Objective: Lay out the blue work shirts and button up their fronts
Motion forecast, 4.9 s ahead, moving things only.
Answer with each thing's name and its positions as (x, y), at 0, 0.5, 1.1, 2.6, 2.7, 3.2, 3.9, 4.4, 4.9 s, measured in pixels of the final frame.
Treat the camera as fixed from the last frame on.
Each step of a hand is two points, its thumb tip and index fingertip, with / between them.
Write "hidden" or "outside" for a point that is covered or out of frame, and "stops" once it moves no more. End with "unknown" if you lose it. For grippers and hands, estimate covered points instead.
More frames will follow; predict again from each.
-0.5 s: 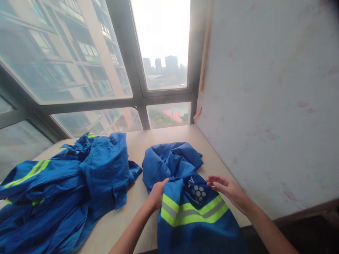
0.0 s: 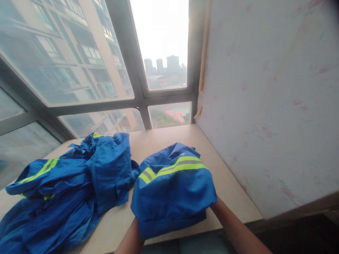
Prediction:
blue work shirt with reflective stripes: (179, 177) (173, 163) (173, 169) (173, 159) (172, 157) (173, 169) (176, 169) stops

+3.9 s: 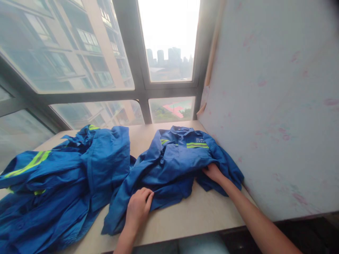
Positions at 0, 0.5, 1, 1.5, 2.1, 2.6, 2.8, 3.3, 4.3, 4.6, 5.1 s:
blue work shirt with reflective stripes: (177, 166) (180, 167) (180, 168) (180, 169) (184, 182) (183, 187) (183, 186) (183, 183) (188, 176) stops
left hand: (153, 193)/(154, 197) (179, 204)/(180, 192) (177, 199)/(182, 195) (181, 205)/(185, 198) (180, 191)/(186, 188) (183, 193)/(188, 188) (180, 182)/(179, 172) (171, 178)/(170, 170) (185, 140)/(182, 141) (185, 141)/(183, 141) (185, 143)/(184, 143)
right hand: (202, 166)/(198, 159) (188, 197)/(183, 185) (189, 188)/(189, 195) (199, 187)/(197, 191) (197, 201)/(197, 209) (181, 159)/(180, 156) (189, 155)/(186, 154) (193, 147)/(193, 141) (187, 141)/(184, 141) (187, 141)/(185, 139) (182, 139)/(185, 139)

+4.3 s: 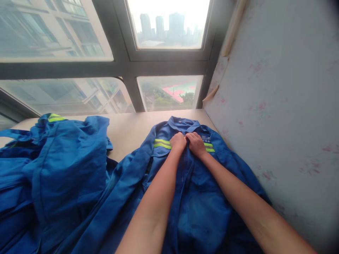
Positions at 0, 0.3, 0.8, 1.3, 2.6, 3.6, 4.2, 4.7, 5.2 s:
blue work shirt with reflective stripes: (188, 185) (188, 184) (188, 185) (184, 187) (177, 194) (177, 194) (171, 221) (175, 214) (179, 224)
left hand: (185, 137)/(182, 138) (186, 138)/(183, 138) (186, 142)/(184, 141) (179, 190)/(180, 195) (169, 191)/(168, 196) (178, 202)/(179, 206) outside outside outside
right hand: (188, 139)/(185, 139) (188, 138)/(185, 135) (182, 135)/(186, 134) (182, 133)/(186, 134) (179, 188)/(174, 189) (178, 169)/(179, 175) (165, 143)/(170, 152) (167, 148)/(169, 153) (109, 241)/(100, 234)

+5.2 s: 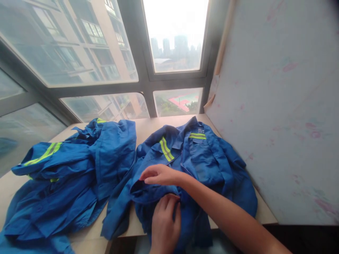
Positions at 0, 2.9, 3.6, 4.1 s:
blue work shirt with reflective stripes: (185, 176) (55, 164) (68, 164) (70, 160)
crumpled blue work clothes with stripes: (79, 171) (79, 171) (79, 171) (112, 145)
left hand: (177, 204)/(180, 199) (89, 155)/(87, 149) (146, 170)/(152, 161) (135, 160)/(130, 155)
right hand: (145, 181)/(140, 179) (220, 178)/(215, 171) (203, 177)/(196, 169) (198, 175)/(190, 167)

